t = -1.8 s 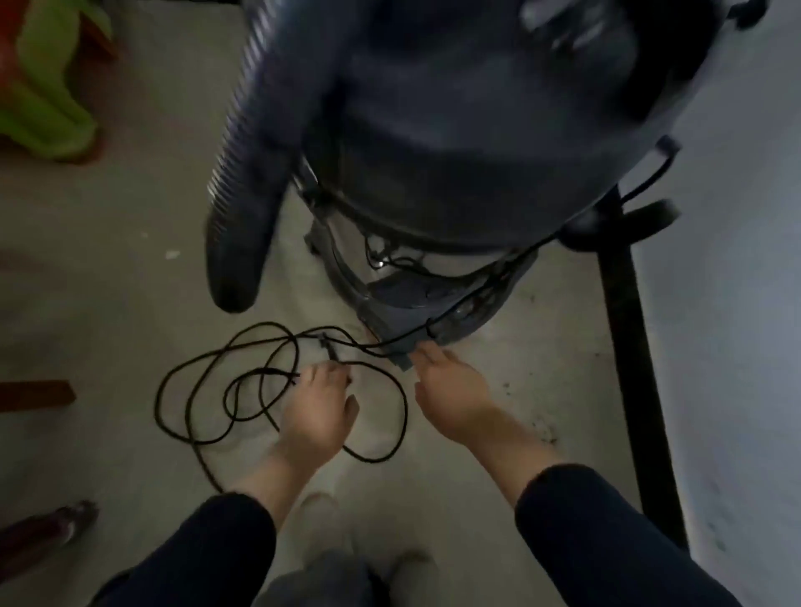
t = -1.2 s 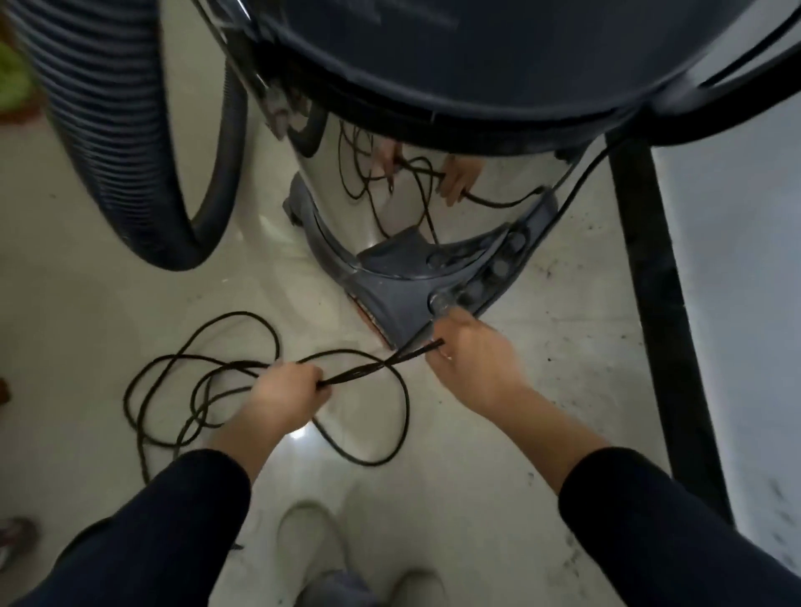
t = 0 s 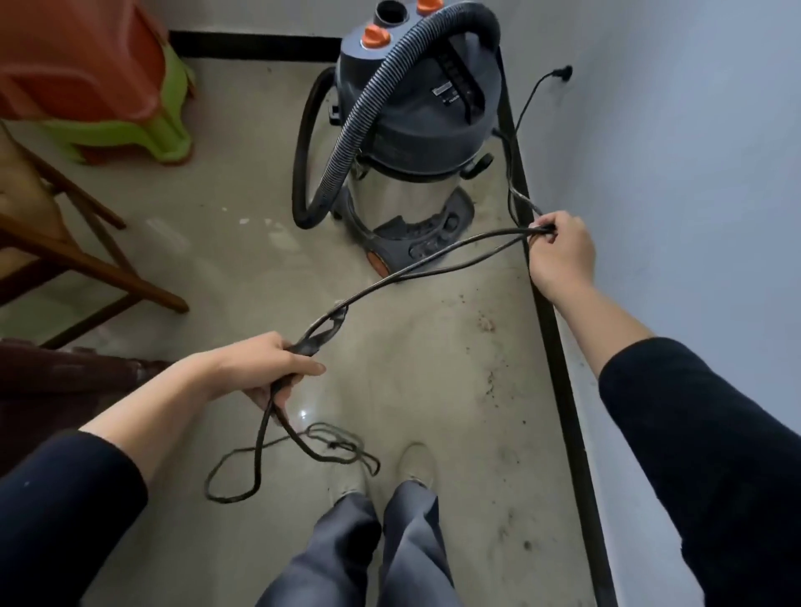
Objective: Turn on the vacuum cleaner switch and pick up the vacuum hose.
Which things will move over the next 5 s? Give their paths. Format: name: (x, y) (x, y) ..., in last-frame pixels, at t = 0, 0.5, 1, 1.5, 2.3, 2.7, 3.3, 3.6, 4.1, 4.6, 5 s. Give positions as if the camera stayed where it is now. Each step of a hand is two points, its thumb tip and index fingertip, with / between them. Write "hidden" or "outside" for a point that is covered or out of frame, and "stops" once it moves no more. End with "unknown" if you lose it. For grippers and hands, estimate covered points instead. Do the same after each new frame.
black power cord: (328, 319) (424, 374) stops
grey canister vacuum cleaner: (417, 131) (417, 131) (417, 131) (417, 131) (417, 131) (417, 131) (418, 126) (416, 141) (406, 149) (418, 154) (433, 154)
ribbed vacuum hose with nozzle: (359, 119) (359, 119) (359, 119) (359, 119) outside outside outside outside outside outside outside
left hand: (324, 369)/(294, 380) (364, 377)/(353, 357) (317, 256)/(316, 230) (362, 90)/(360, 81) outside outside outside outside outside outside outside
right hand: (545, 227)/(537, 222) (437, 335)/(438, 315) (360, 265)/(377, 242) (405, 66)/(421, 64) outside outside outside (424, 15)/(438, 42) (413, 22)/(424, 66) (444, 35)/(425, 79) (464, 44)/(450, 92)

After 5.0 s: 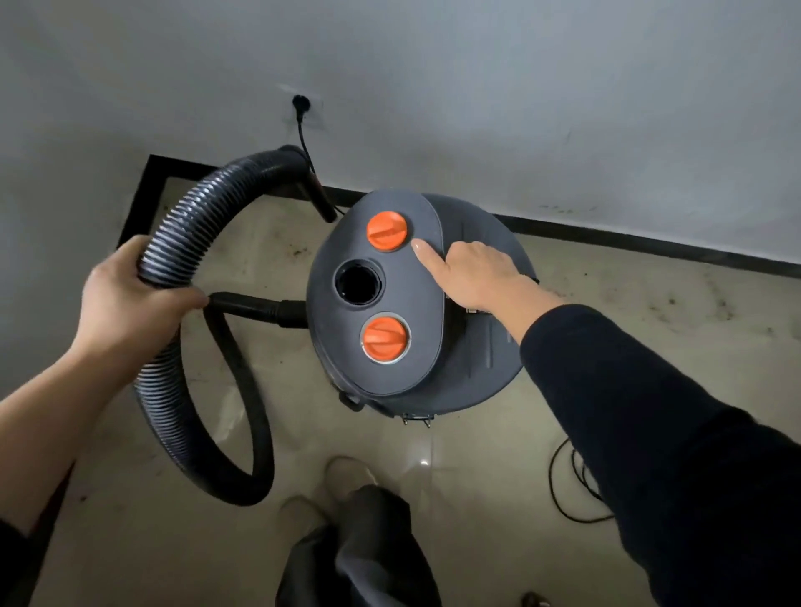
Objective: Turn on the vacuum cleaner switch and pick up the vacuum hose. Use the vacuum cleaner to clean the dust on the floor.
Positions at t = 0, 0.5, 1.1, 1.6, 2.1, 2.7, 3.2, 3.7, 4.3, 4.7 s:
grey canister vacuum cleaner: (416, 304) (505, 378) (576, 425) (576, 429) (582, 433) (487, 441) (487, 441) (487, 441) (487, 441) hidden
ribbed vacuum hose with nozzle: (169, 263) (204, 264) (356, 306) (339, 316) (306, 334) (322, 363) (247, 357) (213, 390) (271, 347) (286, 341)
left hand: (208, 291)/(184, 269) (254, 296)/(236, 277) (415, 341)/(401, 321) (403, 349)/(383, 339) (353, 358)/(332, 353) (329, 418)/(289, 394) outside/(49, 452) outside/(0, 515) (86, 477)/(112, 473) (158, 465)/(172, 459)
right hand: (416, 242)/(451, 277) (528, 329)/(567, 371) (655, 394)/(670, 420) (600, 360)/(615, 347) (600, 356)/(616, 355) (245, 276)/(279, 263) (71, 414)/(61, 383) (96, 479)/(77, 467) (129, 470)/(97, 446) (186, 450)/(162, 435)

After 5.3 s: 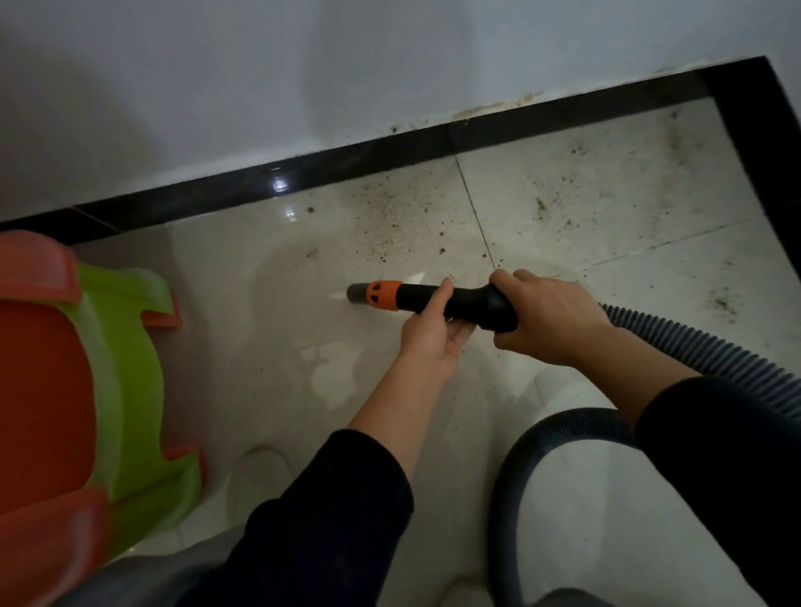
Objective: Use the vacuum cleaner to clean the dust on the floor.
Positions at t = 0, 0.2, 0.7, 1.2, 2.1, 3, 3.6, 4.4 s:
ribbed vacuum hose with nozzle: (670, 340) (650, 343) (652, 359) (648, 360) outside outside outside (728, 412)
left hand: (456, 285)/(457, 294) (442, 287)/(443, 296) (430, 315)/(429, 322) (424, 321)/(428, 325) (531, 323)/(529, 329) (562, 330)/(560, 335) (537, 348)/(530, 353) (471, 352)/(471, 359)
right hand: (489, 327)/(492, 290) (475, 331)/(476, 293) (468, 359)/(464, 323) (464, 364)/(460, 327) (566, 369)/(568, 331) (594, 377)/(595, 341) (575, 398)/(568, 362) (514, 395)/(501, 358)

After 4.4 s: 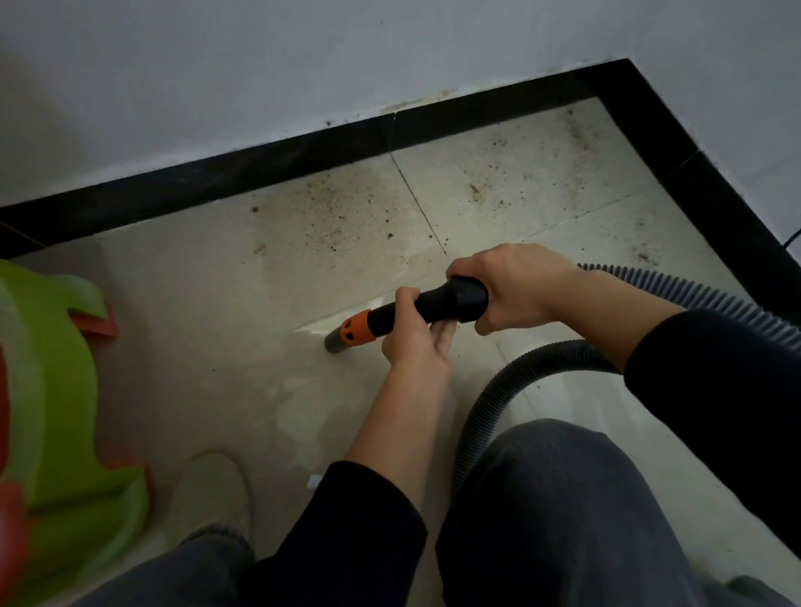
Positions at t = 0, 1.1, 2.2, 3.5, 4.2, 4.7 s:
ribbed vacuum hose with nozzle: (657, 285) (687, 289) (623, 292) (486, 262) (426, 250) (417, 247)
left hand: (427, 292)/(428, 304) (466, 248)/(469, 262) (424, 245)/(424, 256) (294, 245)/(299, 255) (241, 230)/(250, 243) (241, 208)/(250, 222)
right hand: (473, 324)/(456, 293) (502, 278)/(498, 245) (454, 280)/(449, 246) (333, 270)/(320, 234) (276, 254)/(262, 213) (277, 237)/(267, 196)

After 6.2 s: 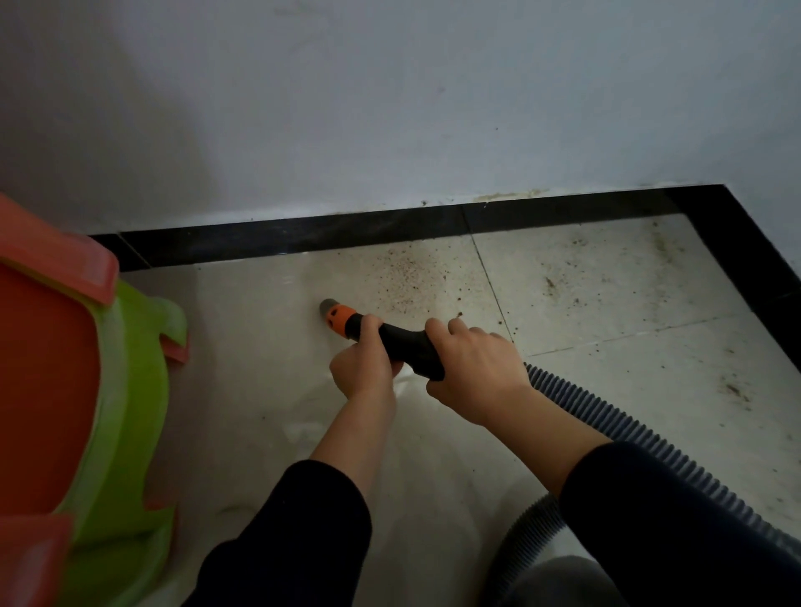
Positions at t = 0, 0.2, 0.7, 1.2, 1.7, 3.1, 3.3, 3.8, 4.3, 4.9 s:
ribbed vacuum hose with nozzle: (588, 408) (600, 416) (655, 438) (712, 457) (766, 484) (795, 515) (762, 499) outside outside (760, 473)
left hand: (379, 323)/(385, 339) (385, 328)/(391, 344) (430, 341)/(433, 356) (474, 342)/(474, 358) (520, 349)/(519, 365) (532, 363)/(529, 378) (512, 355)/(510, 369) (559, 348)/(555, 365) (564, 341)/(560, 358) (530, 331)/(529, 346)
right hand: (427, 366)/(428, 328) (435, 372)/(436, 334) (477, 382)/(479, 341) (519, 388)/(525, 350) (565, 401)/(571, 361) (580, 417)/(586, 372) (558, 406)/(564, 361) (604, 404)/(612, 363) (611, 396)/(617, 357) (577, 380)/(584, 343)

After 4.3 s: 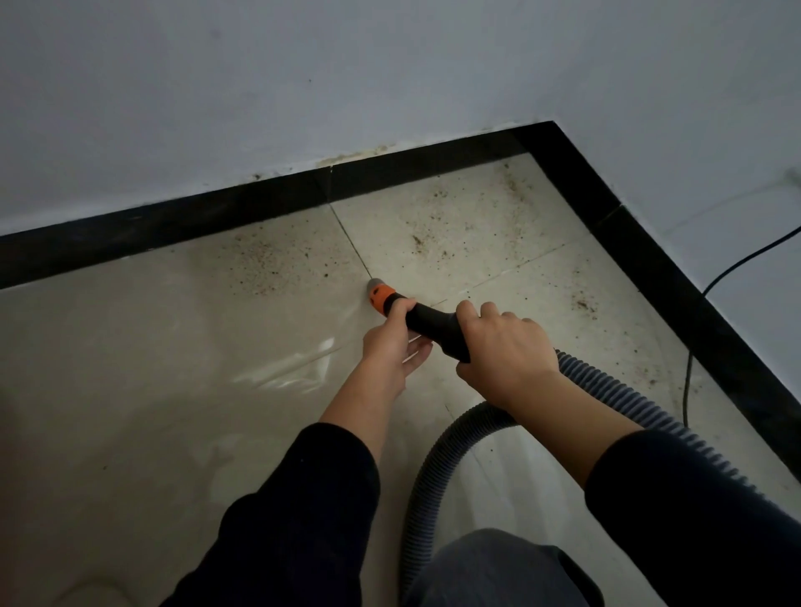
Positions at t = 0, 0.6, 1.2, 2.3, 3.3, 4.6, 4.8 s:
ribbed vacuum hose with nozzle: (613, 394) (580, 382) (528, 366) (467, 352) (518, 356) (561, 353) (546, 350)
left hand: (416, 300)/(419, 317) (382, 297)/(386, 313) (321, 300)/(329, 315) (247, 305)/(261, 317) (319, 287)/(326, 304) (397, 277)/(396, 287) (379, 274)/(376, 283)
right hand: (461, 344)/(462, 306) (428, 337)/(430, 299) (372, 339)/(368, 296) (307, 340)/(300, 296) (364, 324)/(364, 283) (428, 311)/(433, 276) (411, 309)/(417, 274)

